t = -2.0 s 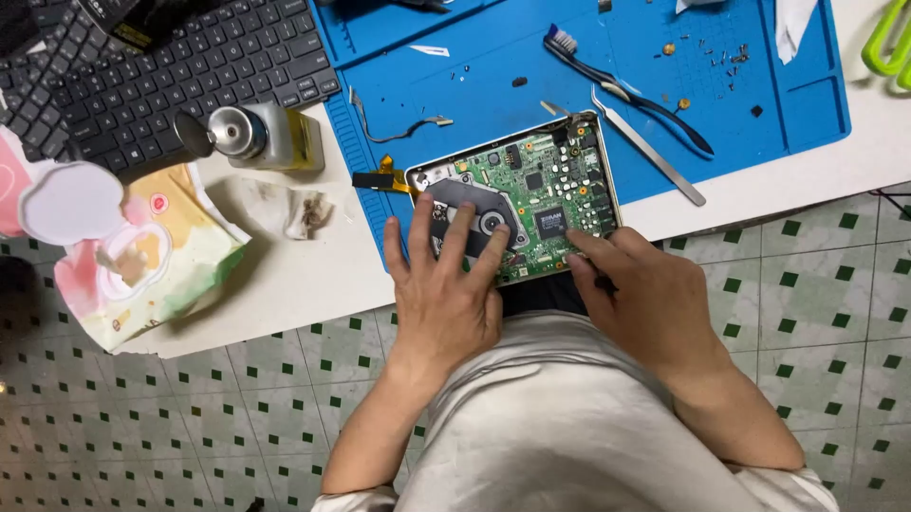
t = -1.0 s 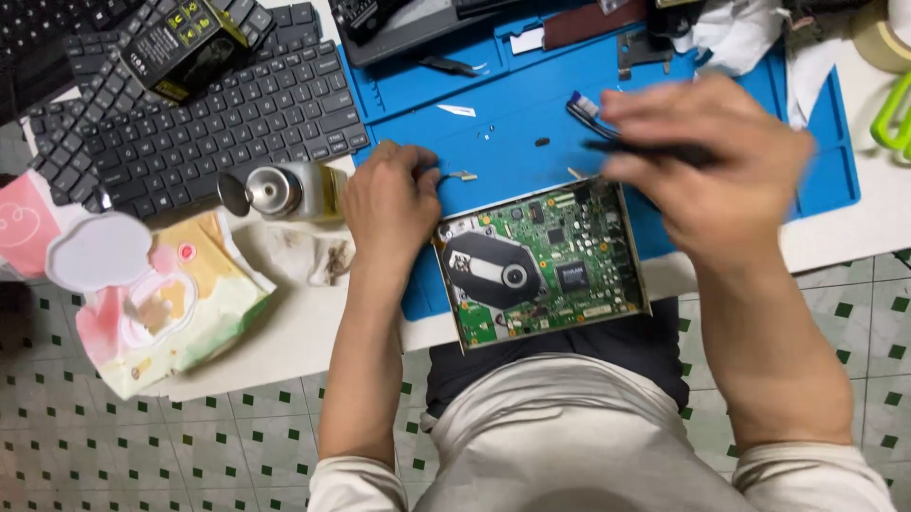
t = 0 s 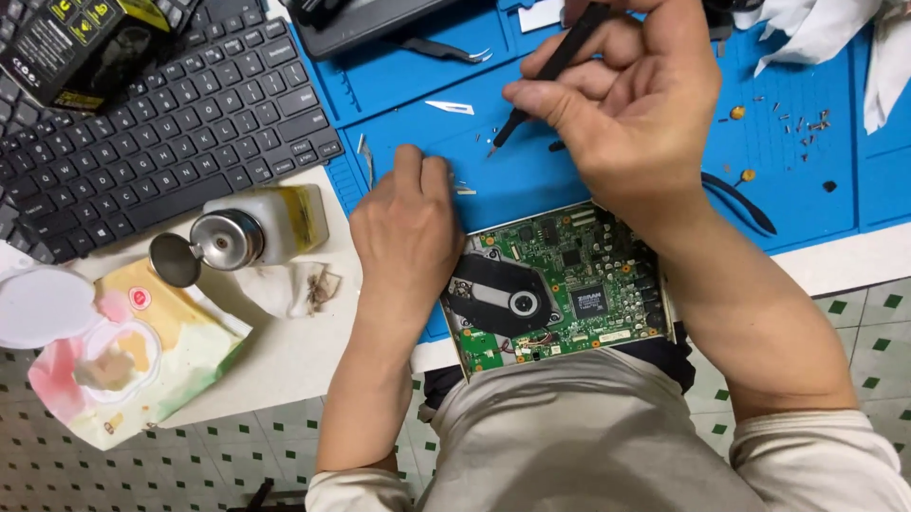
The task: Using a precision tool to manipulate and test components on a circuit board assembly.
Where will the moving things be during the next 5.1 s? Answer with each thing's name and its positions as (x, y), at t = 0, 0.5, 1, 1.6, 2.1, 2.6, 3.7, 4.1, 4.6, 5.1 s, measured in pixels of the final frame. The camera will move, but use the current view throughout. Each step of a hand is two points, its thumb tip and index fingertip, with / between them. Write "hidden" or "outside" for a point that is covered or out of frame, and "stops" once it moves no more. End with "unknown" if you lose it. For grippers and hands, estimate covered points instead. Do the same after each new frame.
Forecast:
black precision screwdriver: (548, 74) (556, 99) (552, 124) (544, 139) (539, 173) (535, 145) (569, 209) (536, 265) (520, 272) (516, 274)
left hand: (421, 198)/(432, 193) (434, 173)/(442, 189) (453, 184)/(460, 204) (459, 185)/(463, 205) (455, 190)/(460, 205) (452, 186)/(457, 200) (508, 335)/(494, 290) (510, 330)/(496, 285) (516, 341)/(497, 288) (516, 342)/(497, 288)
right hand: (515, 87)/(587, 1) (527, 109)/(608, 23) (527, 146)/(609, 50) (519, 161)/(597, 69) (506, 202)/(581, 125) (513, 168)/(586, 91) (571, 209)/(618, 169) (526, 265)/(559, 258) (508, 273)/(533, 268) (504, 275)/(528, 270)

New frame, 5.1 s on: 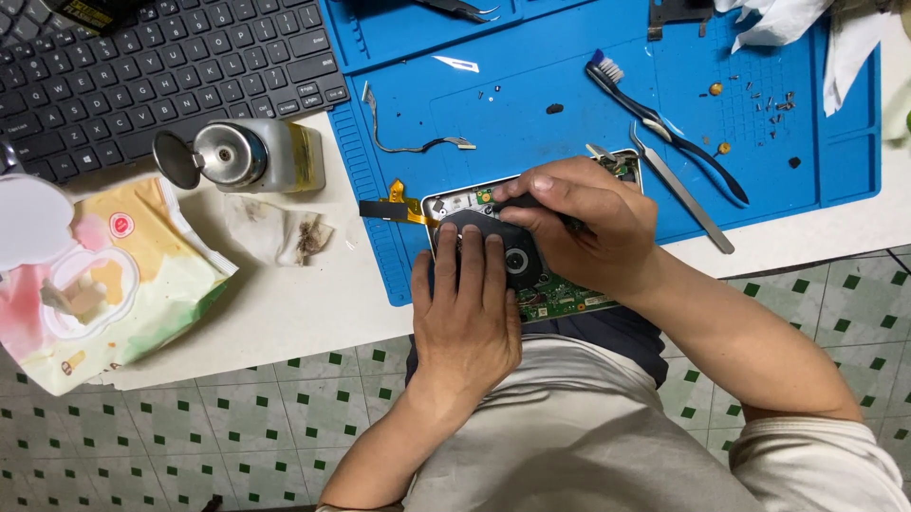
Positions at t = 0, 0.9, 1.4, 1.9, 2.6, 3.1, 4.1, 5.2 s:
black precision screwdriver: (524, 202) (513, 213) (511, 214) (509, 210) (503, 205) (506, 203) (496, 202) (494, 204)
right hand: (508, 212)/(539, 187) (499, 211)/(505, 200) (497, 213)/(504, 207) (491, 214)/(506, 198) (494, 209)/(502, 186) (482, 211)/(501, 182) (475, 209)/(491, 183) (468, 212)/(482, 183)

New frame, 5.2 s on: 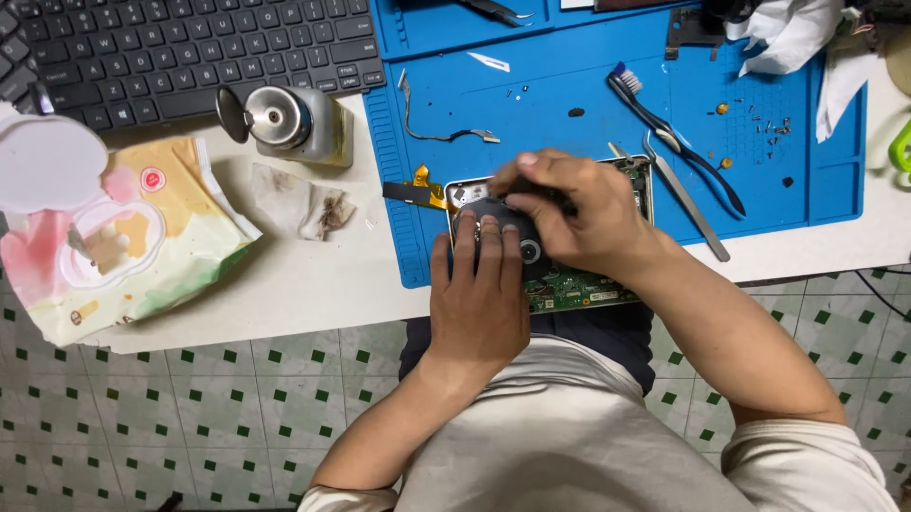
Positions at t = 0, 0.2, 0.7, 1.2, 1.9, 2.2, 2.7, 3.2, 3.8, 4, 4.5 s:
right hand: (495, 194)/(514, 164) (504, 190)/(537, 160) (497, 198)/(533, 171) (500, 202)/(512, 172) (504, 197)/(535, 179) (502, 204)/(527, 183) (502, 201)/(529, 178) (499, 201)/(527, 179) (507, 196)/(541, 171) (493, 203)/(515, 186) (489, 196)/(513, 172)

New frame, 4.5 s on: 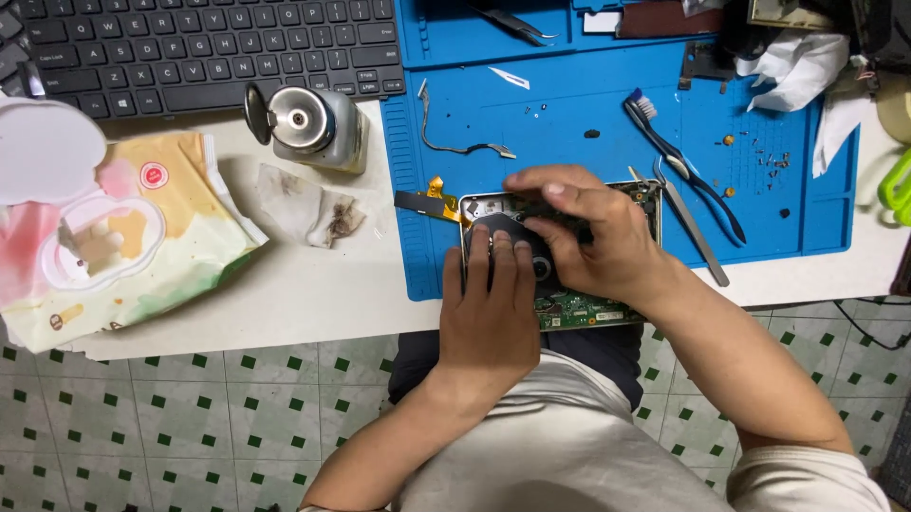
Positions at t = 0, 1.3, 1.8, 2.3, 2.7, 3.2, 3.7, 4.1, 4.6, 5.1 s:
black precision screwdriver: (534, 202) (542, 214) (526, 220) (514, 224) (520, 225) (529, 209) (549, 210) (542, 217) (544, 220) (644, 208)
right hand: (511, 214)/(543, 191) (523, 217)/(553, 198) (530, 230)/(522, 221) (538, 246)/(518, 228) (540, 231)/(519, 228) (518, 216)/(528, 205) (532, 214)/(557, 197) (540, 214)/(538, 211) (523, 223)/(563, 214) (608, 215)/(716, 177)

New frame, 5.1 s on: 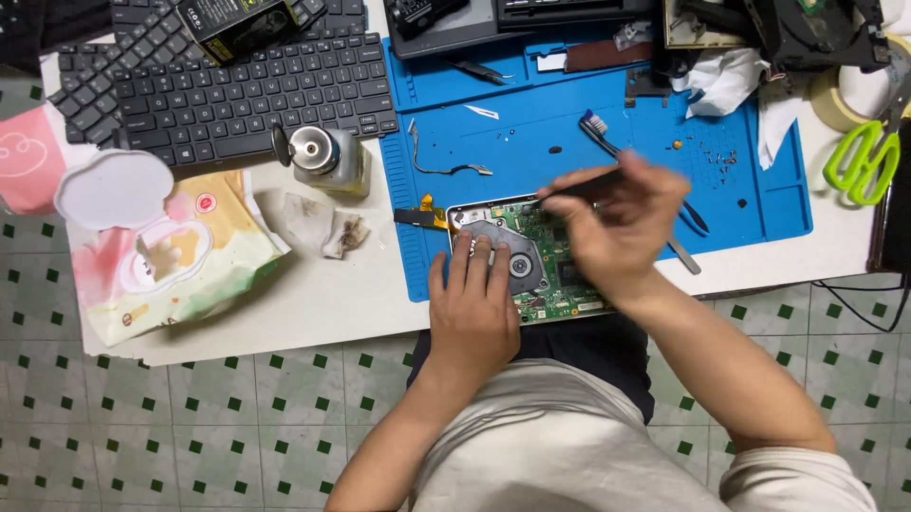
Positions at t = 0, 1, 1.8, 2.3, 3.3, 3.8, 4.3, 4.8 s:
black precision screwdriver: (576, 189) (677, 162) (493, 87) (536, 112) (611, 255) (609, 263) stops
left hand: (504, 291)/(507, 246) (431, 167)/(443, 126) (391, 153)/(426, 151) (471, 160)/(456, 131) (512, 314)/(525, 286) (518, 321)/(527, 287) (524, 326)/(531, 285) (520, 328)/(531, 285)
right hand: (553, 200)/(621, 155) (679, 162)/(738, 147) (491, 93)/(519, 76) (553, 107)/(589, 88) (630, 251)/(664, 244) (626, 258)/(660, 252) (618, 260)/(651, 249) (616, 261)/(647, 249)

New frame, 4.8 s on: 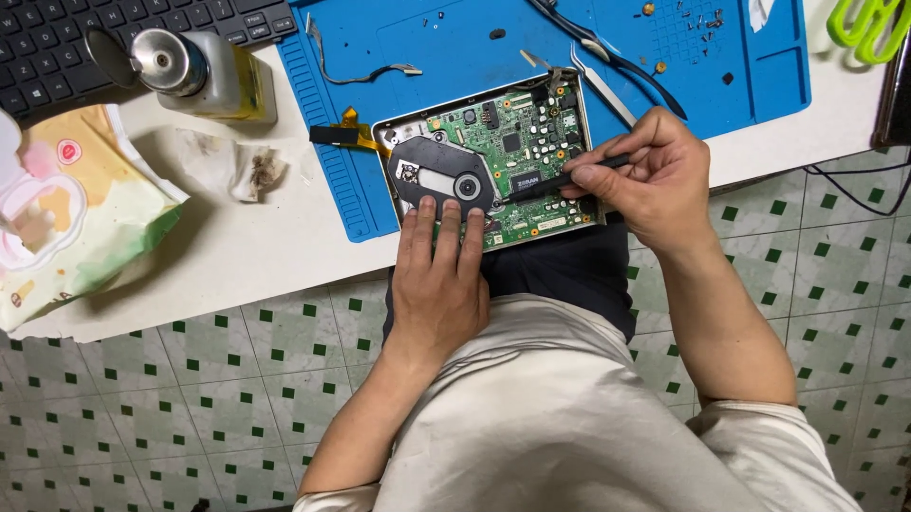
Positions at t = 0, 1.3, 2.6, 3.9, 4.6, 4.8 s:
black precision screwdriver: (567, 179) (564, 180) (566, 184) (543, 182) (550, 185) (552, 182)
left hand: (474, 261)/(481, 210) (470, 262)/(481, 211) (484, 211)/(480, 196) stops
right hand: (579, 171)/(616, 152) (580, 172)/(616, 153) (584, 179)/(625, 160) (541, 201)/(574, 147) (542, 195)/(589, 148) (544, 194)/(594, 143)

